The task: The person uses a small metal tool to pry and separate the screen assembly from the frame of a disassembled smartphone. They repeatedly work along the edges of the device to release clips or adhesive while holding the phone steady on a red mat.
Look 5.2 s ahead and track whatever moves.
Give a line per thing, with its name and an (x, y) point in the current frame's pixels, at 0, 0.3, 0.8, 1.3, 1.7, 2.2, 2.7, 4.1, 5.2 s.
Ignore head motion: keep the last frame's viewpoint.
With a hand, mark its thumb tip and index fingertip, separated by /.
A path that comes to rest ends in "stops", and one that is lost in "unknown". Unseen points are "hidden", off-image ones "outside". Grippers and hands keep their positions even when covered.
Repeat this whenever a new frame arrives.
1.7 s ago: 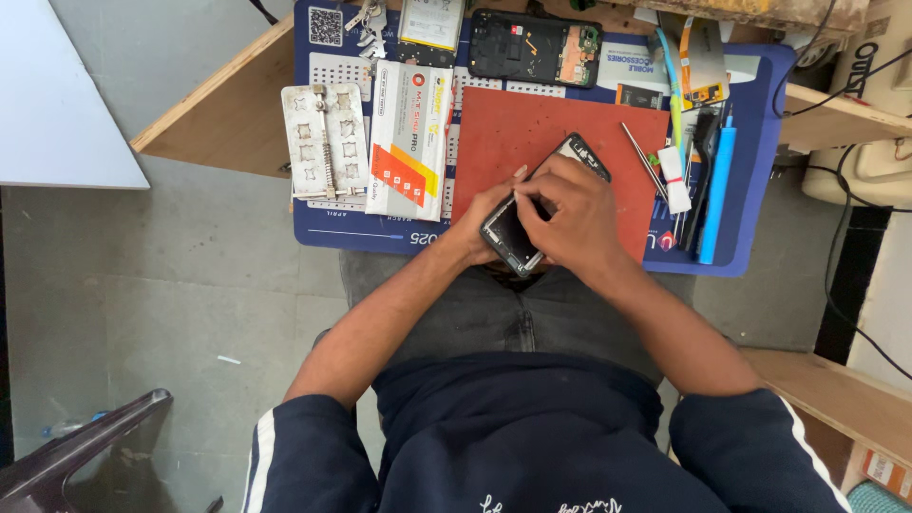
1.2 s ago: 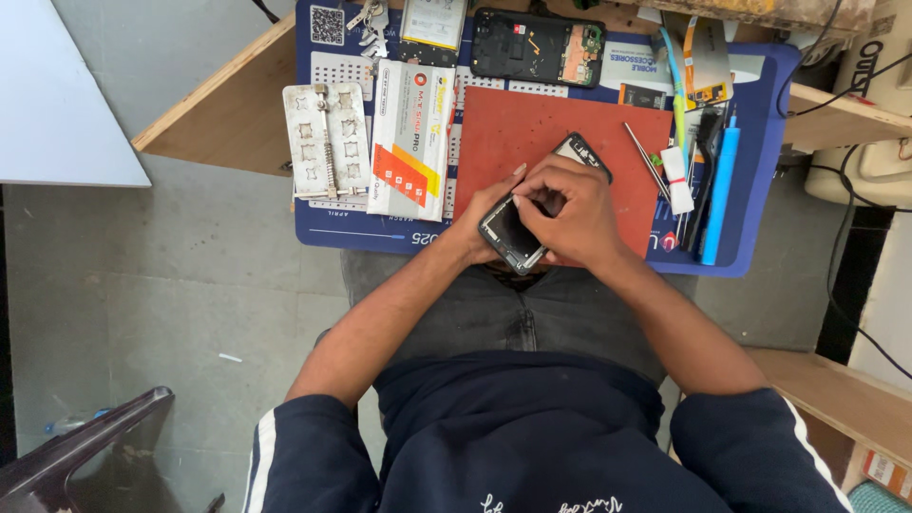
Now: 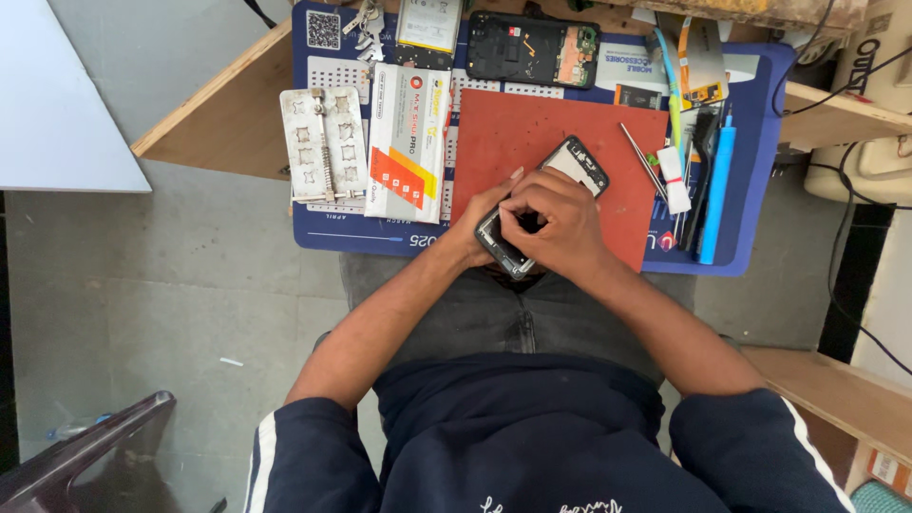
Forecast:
right hand: (506, 210)/(514, 204) (511, 200)/(519, 198) (547, 166)/(531, 153) (511, 200)/(509, 181) (513, 199)/(509, 182) (519, 207)/(511, 195) (522, 203)/(525, 197) (514, 201)/(530, 197) (517, 197)/(532, 192)

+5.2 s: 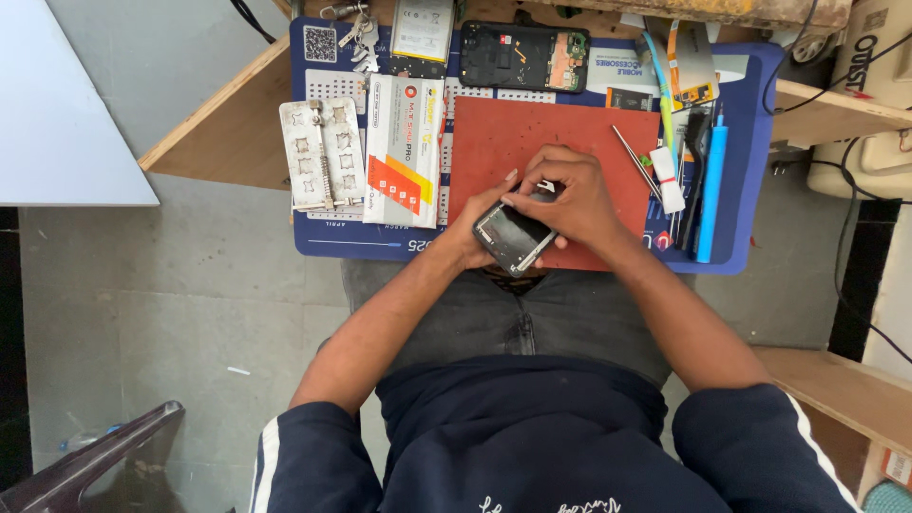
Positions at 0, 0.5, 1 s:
right hand: (513, 197)/(527, 192) (517, 192)/(529, 191) (526, 186)/(522, 173)

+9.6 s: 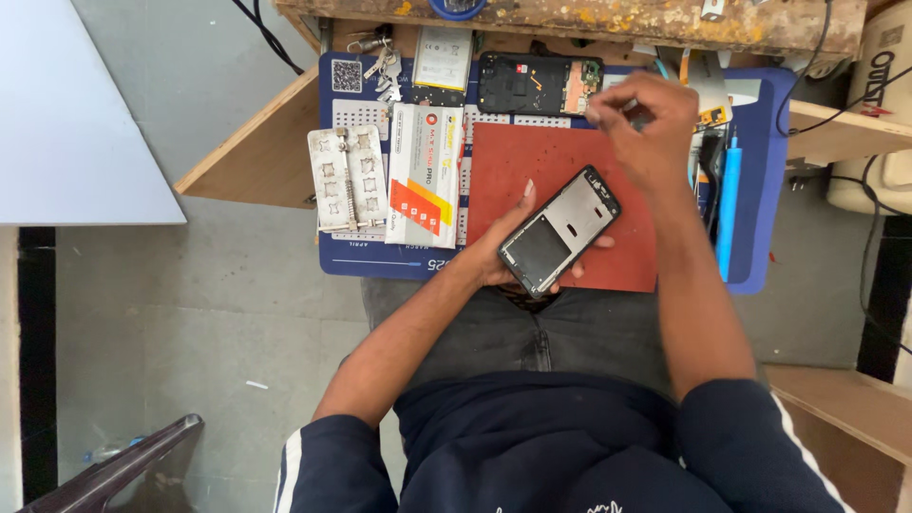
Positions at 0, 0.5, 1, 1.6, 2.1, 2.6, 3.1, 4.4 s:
small metal pry tool: (591, 108) (611, 196) (602, 186) (530, 226) (525, 226) (521, 235) (519, 236) hidden
left hand: (525, 181)/(598, 207) (519, 175)/(596, 201) (520, 177)/(594, 201) (529, 189)/(568, 223) (528, 188)/(566, 222) (526, 189)/(557, 231) (526, 191)/(554, 230) (529, 192)/(565, 230)
right hand: (604, 101)/(601, 104) (618, 192)/(613, 160) (607, 182)/(606, 167) (542, 228)/(529, 213) (535, 232)/(527, 220) (524, 241)/(525, 232) (520, 240)/(522, 232) (526, 249)/(521, 238)

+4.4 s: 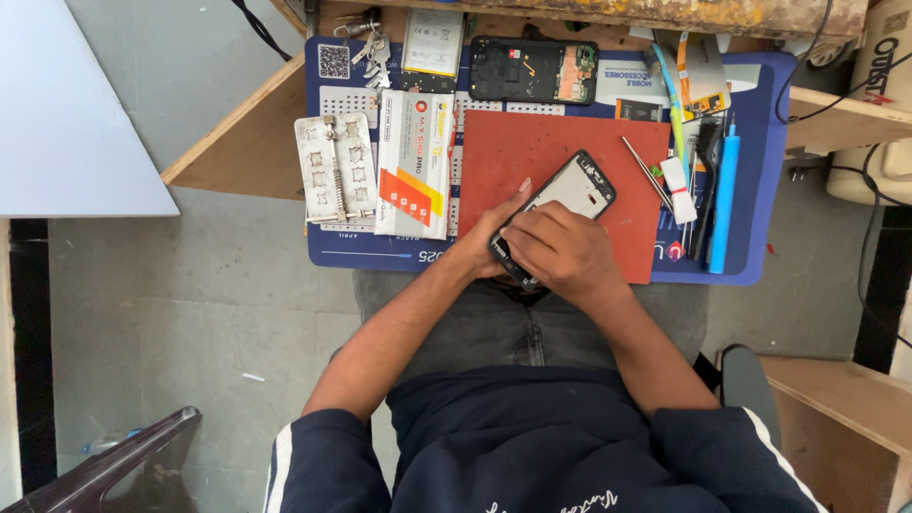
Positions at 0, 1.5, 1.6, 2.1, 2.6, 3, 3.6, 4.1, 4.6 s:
right hand: (517, 239)/(513, 227) (523, 218)/(528, 218) (525, 214)/(531, 212) (524, 214)/(530, 209) (525, 213)/(536, 213) (519, 219)/(529, 219) (521, 221)/(531, 221) (520, 223)/(529, 222) (527, 211)/(535, 210)

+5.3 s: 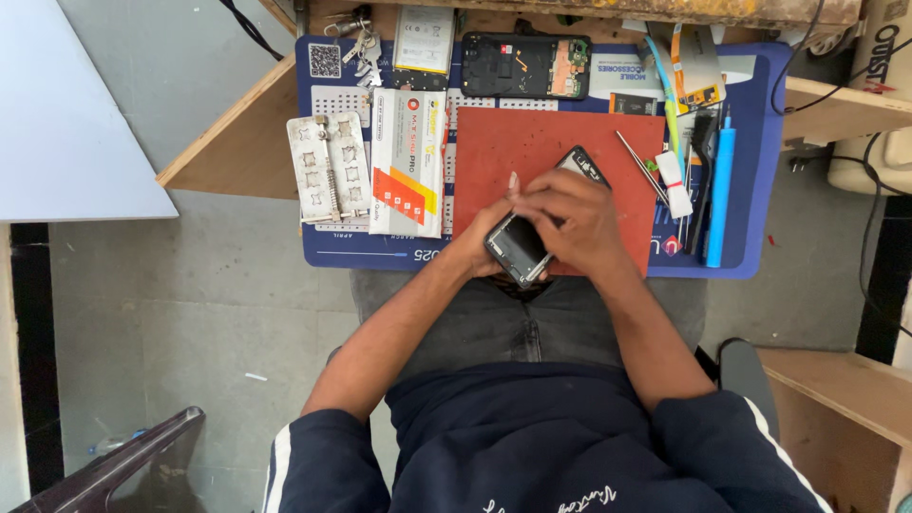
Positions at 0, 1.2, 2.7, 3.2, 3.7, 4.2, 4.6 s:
small metal pry tool: (514, 208) hidden (516, 200) (525, 194) (533, 187) (529, 192) (525, 196)
right hand: (529, 206)/(523, 196) (538, 204)/(520, 197) (516, 211)/(513, 208) (530, 206)/(520, 202) (536, 189)/(535, 187) (539, 196)/(529, 190) (554, 191)/(537, 185)

